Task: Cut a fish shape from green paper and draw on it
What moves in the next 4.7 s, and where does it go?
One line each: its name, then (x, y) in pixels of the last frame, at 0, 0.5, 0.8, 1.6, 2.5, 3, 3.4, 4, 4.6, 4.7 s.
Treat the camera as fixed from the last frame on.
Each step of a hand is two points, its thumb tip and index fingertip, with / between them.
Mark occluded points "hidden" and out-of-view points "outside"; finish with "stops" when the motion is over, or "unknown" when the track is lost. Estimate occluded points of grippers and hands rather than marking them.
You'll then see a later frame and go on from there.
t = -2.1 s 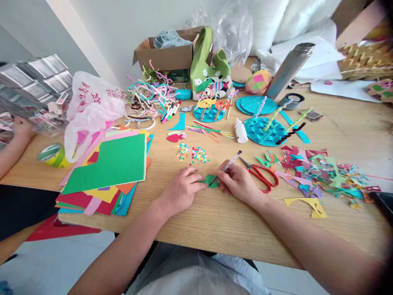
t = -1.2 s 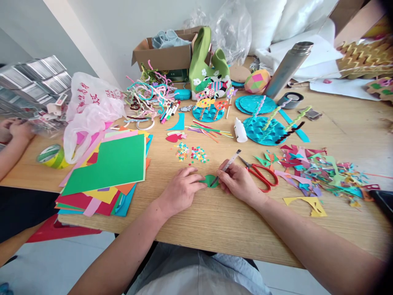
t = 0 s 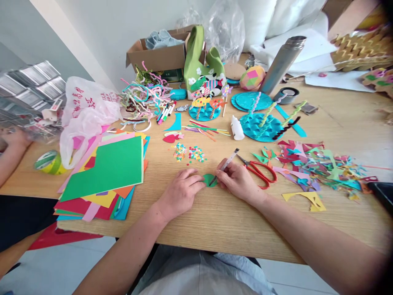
white pen with black tip: (225, 166) (226, 165) (226, 166) (226, 165) (227, 164) (228, 165) (228, 164) (228, 164) (235, 163) (234, 163)
right hand: (215, 172)/(219, 176) (215, 172)/(219, 176) (216, 172)/(219, 176) (217, 172)/(221, 176) (219, 171)/(222, 176) (219, 171)/(222, 176) (220, 171)/(223, 176) (220, 171)/(223, 175) (223, 168)/(226, 171) (224, 168)/(227, 172)

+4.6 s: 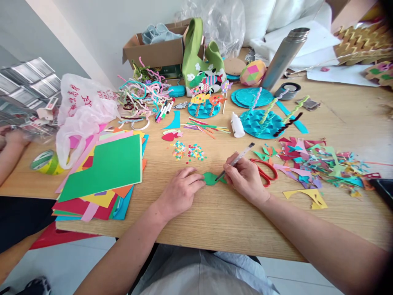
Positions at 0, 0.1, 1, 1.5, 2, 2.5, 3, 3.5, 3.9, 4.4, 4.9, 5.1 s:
white pen with black tip: (235, 161) (234, 161) (235, 162) (246, 171) (230, 183) (242, 162) (252, 164) (252, 166) (249, 170) (234, 177) (266, 151) (268, 168)
left hand: (197, 186)/(208, 185) (196, 186)/(208, 185) (197, 186)/(208, 185) (179, 171)/(191, 174) (196, 186)/(206, 185) (197, 185)/(204, 180) (165, 156)/(171, 138) (170, 154)/(178, 137) (172, 153)/(182, 136) (204, 185)/(209, 183) (201, 184)/(209, 181) (200, 184)/(209, 182)
right hand: (223, 167)/(226, 170) (224, 166)/(227, 170) (223, 165)/(227, 170) (228, 166)/(221, 161) (220, 179)/(213, 178) (231, 156)/(224, 152) (238, 157)/(233, 152) (238, 159)/(233, 155) (236, 163)/(228, 161) (226, 173)/(217, 174) (249, 147)/(248, 143) (264, 166)/(259, 164)

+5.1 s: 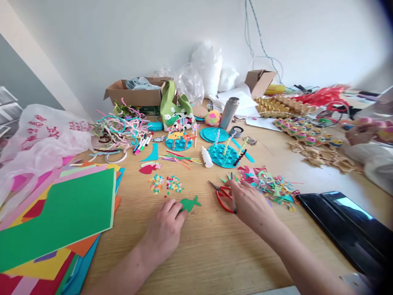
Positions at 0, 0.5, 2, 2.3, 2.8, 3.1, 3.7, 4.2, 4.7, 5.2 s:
white pen with black tip: (233, 195) (227, 203) (213, 195) (211, 188) (201, 191) (198, 192) stops
left hand: (179, 218)/(188, 214) (177, 217)/(188, 215) (182, 218)/(189, 208) (177, 218)/(182, 215) (170, 217)/(174, 212) (171, 218)/(176, 213) (166, 213)/(176, 209) (166, 212)/(177, 206) (167, 213)/(177, 209) (164, 212)/(176, 205)
right hand: (231, 193)/(226, 191) (225, 202)/(217, 198) (206, 192)/(200, 189) (208, 183)/(197, 187) (183, 195)/(189, 198) stops

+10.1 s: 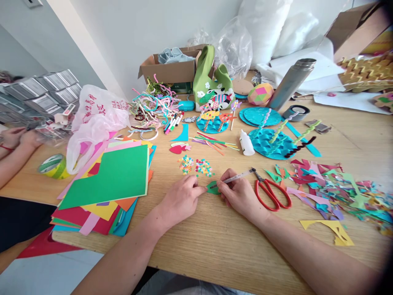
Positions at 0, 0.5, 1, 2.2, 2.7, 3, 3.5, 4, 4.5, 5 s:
white pen with black tip: (232, 179) (232, 179) (233, 179) (233, 179) (232, 179) (232, 180) (233, 180) (243, 180) (243, 178) (246, 174)
left hand: (195, 193)/(207, 192) (195, 193)/(206, 192) (195, 193)/(207, 192) (195, 193)/(206, 193) (195, 193)/(206, 192) (196, 193)/(206, 192) (196, 193)/(206, 192) (191, 187)/(204, 187) (202, 196)/(209, 198) (205, 202)/(219, 191)
right hand: (215, 180)/(221, 186) (216, 181)/(222, 186) (216, 182)/(223, 187) (217, 183)/(223, 188) (217, 184)/(223, 189) (217, 184)/(222, 188) (217, 184)/(223, 188) (225, 176)/(229, 180) (222, 176)/(226, 181) (226, 174)/(230, 175)

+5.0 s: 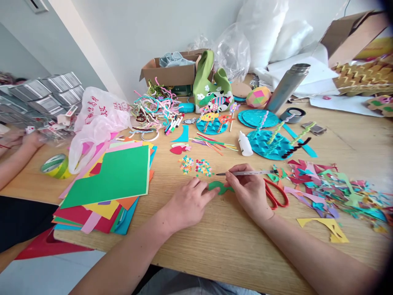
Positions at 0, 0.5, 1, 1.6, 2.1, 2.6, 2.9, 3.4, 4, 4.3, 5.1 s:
white pen with black tip: (244, 173) (241, 172) (234, 174) stops
left hand: (205, 200)/(219, 190) (212, 206)/(218, 194) stops
right hand: (225, 173)/(229, 174) (222, 174)/(227, 177) (217, 178)/(221, 181) stops

